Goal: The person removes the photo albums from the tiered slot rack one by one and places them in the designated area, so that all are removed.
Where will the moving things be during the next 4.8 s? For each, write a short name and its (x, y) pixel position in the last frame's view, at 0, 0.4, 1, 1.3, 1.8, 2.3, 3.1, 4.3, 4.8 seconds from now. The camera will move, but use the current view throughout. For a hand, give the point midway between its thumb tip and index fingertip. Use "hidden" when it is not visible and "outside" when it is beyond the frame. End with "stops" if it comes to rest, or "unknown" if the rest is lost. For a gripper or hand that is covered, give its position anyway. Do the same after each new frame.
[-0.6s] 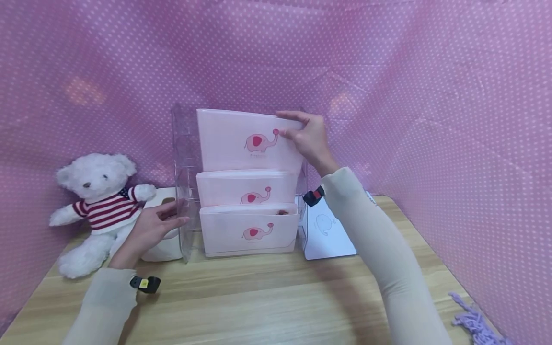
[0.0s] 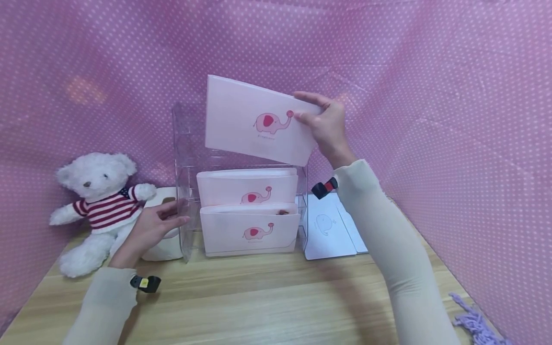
pink elephant photo album: (261, 121) (263, 119) (268, 136) (269, 148) (266, 173) (260, 202) (256, 241) (251, 264) (247, 274)
right hand: (291, 105) (296, 105) (303, 122) (305, 134) (300, 157) (293, 183) (282, 217) (273, 235) (268, 242)

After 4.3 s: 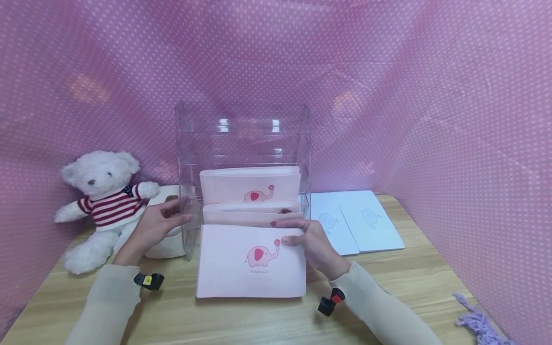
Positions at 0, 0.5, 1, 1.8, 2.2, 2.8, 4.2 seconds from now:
pink elephant photo album: (253, 260) (249, 270) (239, 288) (225, 299) (219, 301) stops
right hand: (275, 232) (270, 238) (258, 253) (247, 264) (242, 266) (241, 267) (250, 249)

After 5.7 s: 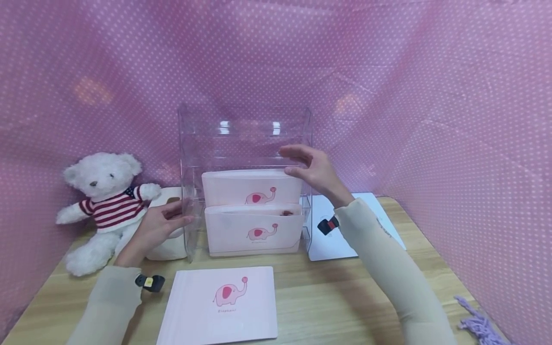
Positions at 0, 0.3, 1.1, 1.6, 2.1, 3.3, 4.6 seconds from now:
pink elephant photo album: (252, 190) (252, 190) (252, 190) (250, 191) (251, 189) (253, 184) (270, 155)
right hand: (279, 160) (277, 160) (272, 172) (269, 180) (270, 179) (273, 165) (299, 139)

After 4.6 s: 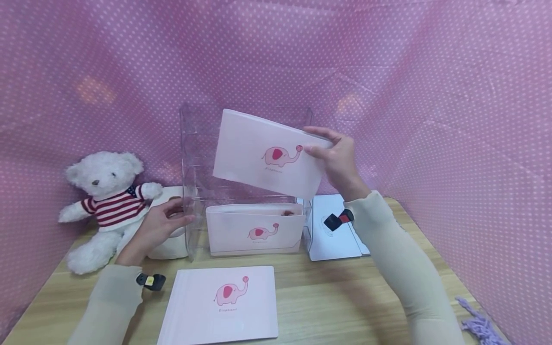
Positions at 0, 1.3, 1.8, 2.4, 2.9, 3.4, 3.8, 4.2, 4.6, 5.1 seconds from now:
pink elephant photo album: (271, 155) (309, 182) (318, 210) (327, 228) (331, 242) (334, 251) (335, 256) (335, 262) (333, 267) (331, 273)
right hand: (300, 140) (341, 165) (344, 189) (349, 204) (352, 217) (352, 224) (352, 229) (350, 234) (348, 238) (344, 242)

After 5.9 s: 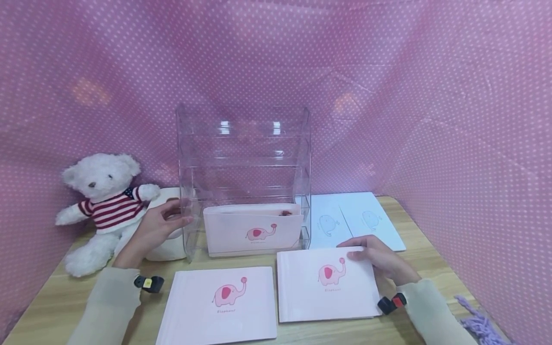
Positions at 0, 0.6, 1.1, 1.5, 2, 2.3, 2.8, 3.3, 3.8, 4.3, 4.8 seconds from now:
pink elephant photo album: (327, 284) (323, 291) (320, 294) (316, 295) stops
right hand: (338, 251) (334, 257) (331, 260) (326, 261) (329, 261) (331, 254) (332, 238) (329, 219) (315, 202) (298, 195) (286, 197)

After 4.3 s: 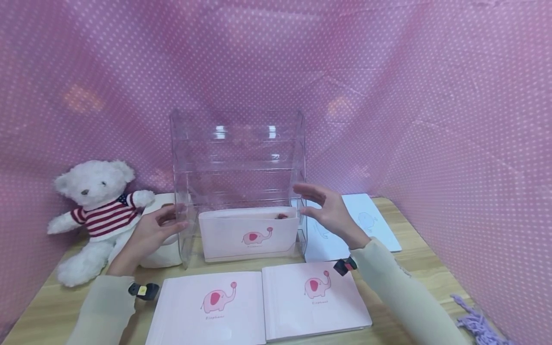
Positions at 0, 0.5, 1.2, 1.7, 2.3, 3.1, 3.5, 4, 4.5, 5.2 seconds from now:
pink elephant photo album: (248, 235) (248, 235) (248, 235) (248, 235) (246, 237) (245, 235) (245, 235) (245, 233) (249, 226) (256, 209)
right hand: (294, 198) (281, 200) (270, 207) (266, 214) (262, 221) (261, 218) (260, 218) (261, 216) (266, 209) (278, 193)

